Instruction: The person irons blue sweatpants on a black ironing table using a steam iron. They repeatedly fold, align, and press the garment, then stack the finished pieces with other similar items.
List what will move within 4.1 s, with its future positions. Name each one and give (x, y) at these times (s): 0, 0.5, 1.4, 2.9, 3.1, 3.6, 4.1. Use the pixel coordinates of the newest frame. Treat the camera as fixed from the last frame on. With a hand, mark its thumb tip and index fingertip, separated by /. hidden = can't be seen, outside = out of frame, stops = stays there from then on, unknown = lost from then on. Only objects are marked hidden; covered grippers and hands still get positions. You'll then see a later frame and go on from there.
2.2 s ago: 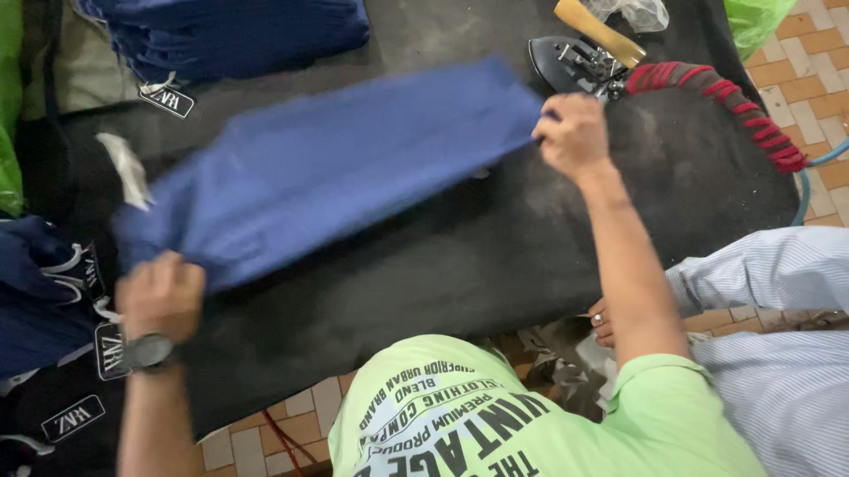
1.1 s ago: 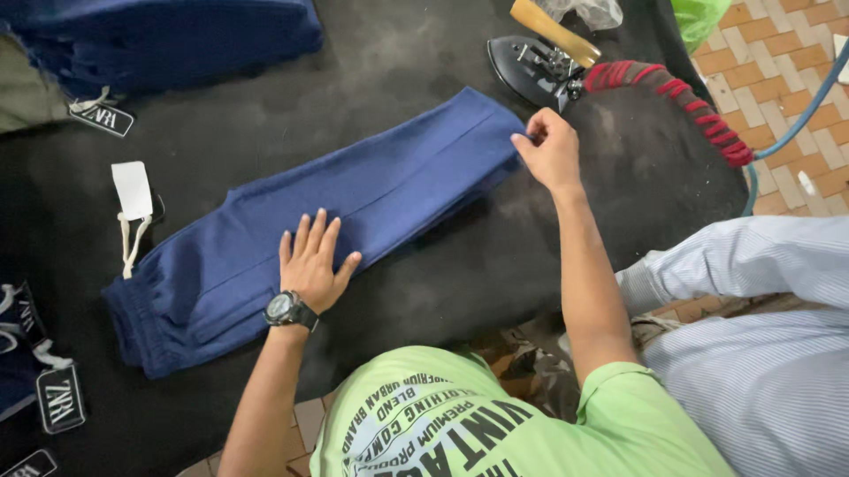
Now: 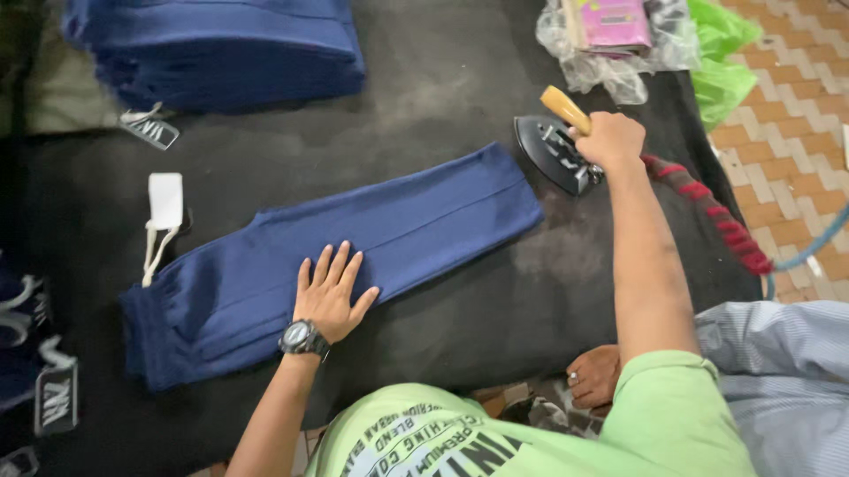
blue sweatpants: (325, 252) (325, 252) (357, 238) (345, 247) (347, 258) (309, 280) (272, 285)
steam iron with wooden handle: (562, 151) (443, 189) (304, 277) (549, 156) (566, 159) stops
left hand: (374, 289)/(356, 251) (371, 287)/(352, 248) (152, 283)/(113, 276) (186, 344)/(149, 356) (186, 346)/(147, 350) (343, 256)/(311, 205) (197, 335)/(141, 309)
right hand: (573, 128)/(591, 122) (462, 166)/(461, 150) (299, 263)/(303, 244) (559, 151)/(582, 143) (531, 210)/(554, 208) (334, 381)/(336, 364) (343, 393)/(326, 342)

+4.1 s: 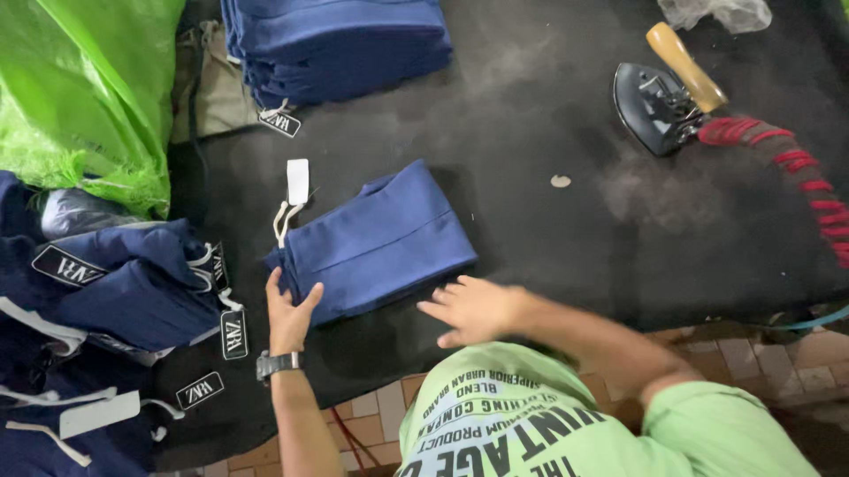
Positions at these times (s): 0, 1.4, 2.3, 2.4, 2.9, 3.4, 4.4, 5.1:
blue sweatpants: (374, 249) (365, 245) (453, 157) (419, 54) (329, 7) (339, 18) stops
blue sweatpants: hidden hidden hidden hidden hidden outside hidden (440, 236)
left hand: (320, 288)/(281, 268) (435, 241)/(434, 212) (382, 164)/(376, 146) (336, 72)/(324, 45) (270, 39)/(237, 21) (108, 205)/(44, 203) unknown
right hand: (438, 334)/(421, 293) (462, 228)/(455, 218) (534, 137)/(544, 112) (519, 59)/(533, 35) (449, 33)/(453, 26) (485, 279)/(479, 264) (497, 287)/(493, 270) (639, 138)/(644, 124)

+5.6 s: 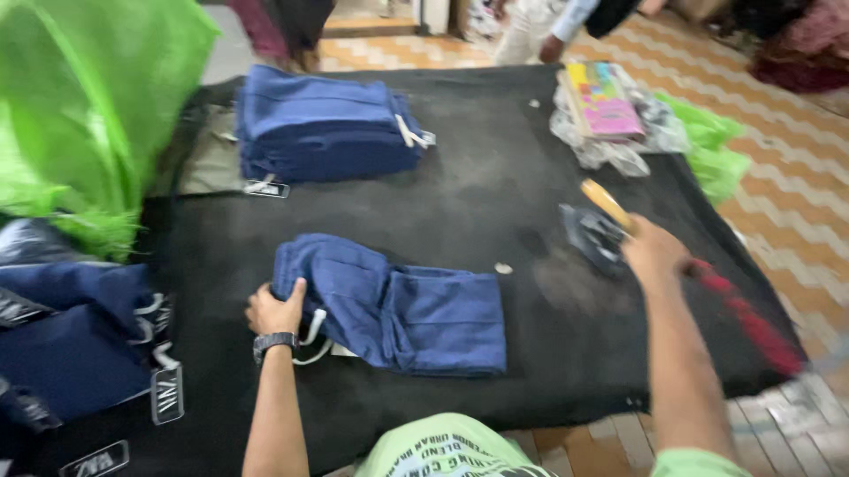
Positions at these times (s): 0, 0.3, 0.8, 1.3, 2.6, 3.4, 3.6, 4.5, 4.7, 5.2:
blue sweatpants: (387, 307) (380, 305) (343, 310) (400, 291) (384, 302) (426, 288) (479, 301) (403, 282) (384, 284) (382, 297)
steam iron with wooden handle: (596, 236) (627, 231) stops
left hand: (302, 282)/(268, 283) (297, 268)/(278, 276) (236, 301)/(203, 308) (233, 318)/(205, 328) (339, 337)/(327, 339) (354, 336)/(348, 330) (352, 336)/(345, 334) (381, 318)/(367, 322) (441, 271)/(432, 272) (507, 282)/(502, 245)
right hand: (631, 234)/(631, 217) (493, 292)/(504, 272) (363, 374)/(351, 345) (581, 267)/(587, 262) (555, 283)/(565, 286) (605, 267)/(622, 257) (631, 229)/(650, 214) (556, 281)/(569, 264) (527, 236)/(536, 231) (528, 254)/(551, 210)

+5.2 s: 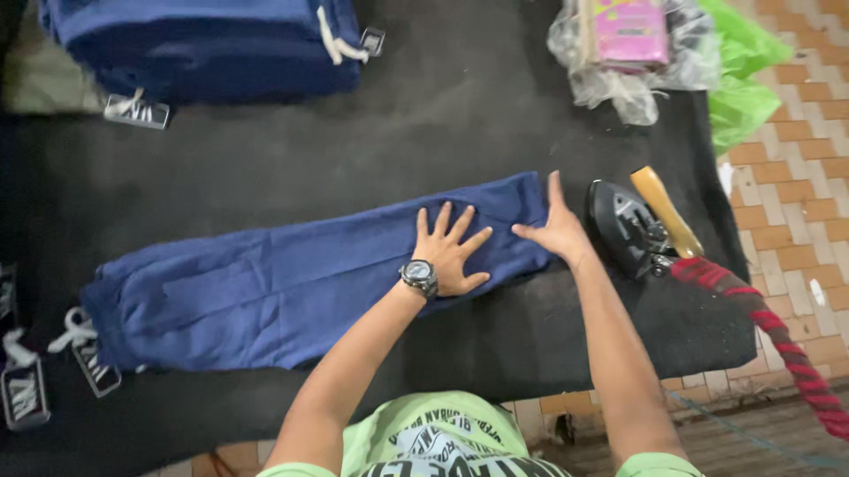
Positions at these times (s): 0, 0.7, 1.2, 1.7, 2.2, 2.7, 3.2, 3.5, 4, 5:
blue sweatpants: (325, 281) (325, 281) (330, 264) (305, 266) (308, 276) (300, 283) (313, 263) (320, 294) (335, 293) (303, 300)
steam iron with wooden handle: (630, 229) (643, 224) (595, 235) (509, 214) (343, 250) (531, 252) (339, 329) (307, 271) (222, 316) (573, 239)
left hand: (485, 279)/(486, 227) (446, 257)/(442, 218) (159, 292)/(122, 279) (127, 265)/(107, 270) (120, 282)/(64, 281) (284, 377)/(267, 368) (263, 370)/(257, 365) (104, 384)/(44, 393) (100, 373)/(73, 379) (80, 385)/(2, 387)
right hand: (517, 236)/(557, 177) (659, 227)/(692, 210) (614, 234)/(634, 221) (508, 204)/(541, 200) (345, 247)/(375, 222) (529, 253)/(562, 238) (353, 339)/(371, 302) (303, 285)/(325, 251) (220, 309)/(232, 284) (559, 247)/(607, 230)

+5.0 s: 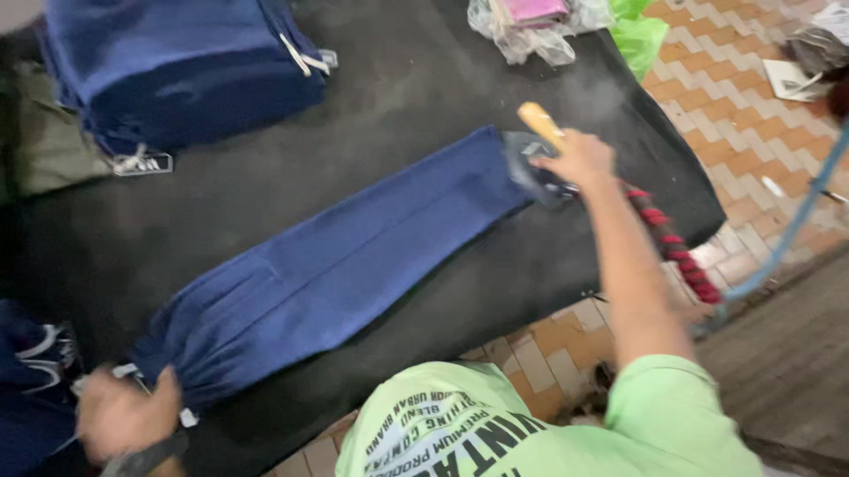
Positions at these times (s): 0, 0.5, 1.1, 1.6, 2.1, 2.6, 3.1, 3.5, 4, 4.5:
blue sweatpants: (338, 272) (341, 272) (290, 219) (329, 255) (338, 253) (338, 253) (335, 251) (345, 257) (325, 238) (322, 247)
steam iron with wooden handle: (541, 166) (598, 133) (598, 133) (598, 133) (598, 133) (593, 143) (430, 191) (259, 250) (501, 134) (404, 220)
left hand: (174, 370)/(116, 377) (232, 301)/(224, 282) (167, 339)/(165, 335) (333, 272)/(314, 262) (444, 226)/(424, 189) (277, 264)/(249, 258) (169, 318)/(135, 335) (144, 323)/(113, 338) (194, 365)/(165, 379) (181, 370)/(177, 368)
right hand: (530, 168)/(563, 146) (477, 160)/(462, 145) (498, 157)/(491, 158) (488, 159)/(495, 159) (487, 194)/(485, 123) (606, 134)/(629, 110) (439, 179)/(438, 160) (257, 238)/(256, 217) (494, 115)/(502, 97) (408, 204)/(412, 191)

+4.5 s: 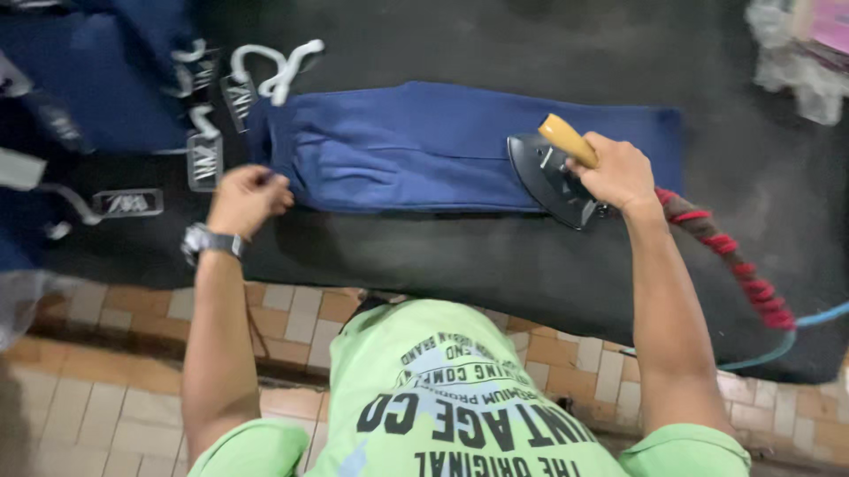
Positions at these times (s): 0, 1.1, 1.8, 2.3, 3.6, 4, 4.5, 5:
blue sweatpants: (458, 152) (474, 151) (474, 151) (474, 151) (474, 151) (382, 170) outside outside
steam iron with wooden handle: (554, 179) (392, 189) (411, 187) (743, 198) (806, 218) stops
left hand: (280, 178)/(277, 174) (311, 175)/(304, 163) (366, 118)/(343, 92) (394, 185)/(378, 162) (375, 151)/(356, 123) (499, 97)/(467, 103) outside outside
right hand: (567, 165)/(579, 155) (408, 169)/(396, 144) (437, 173)/(431, 151) (778, 182)/(814, 173) (458, 236)/(473, 231) (473, 222)/(494, 219) (576, 100)/(649, 29) outside

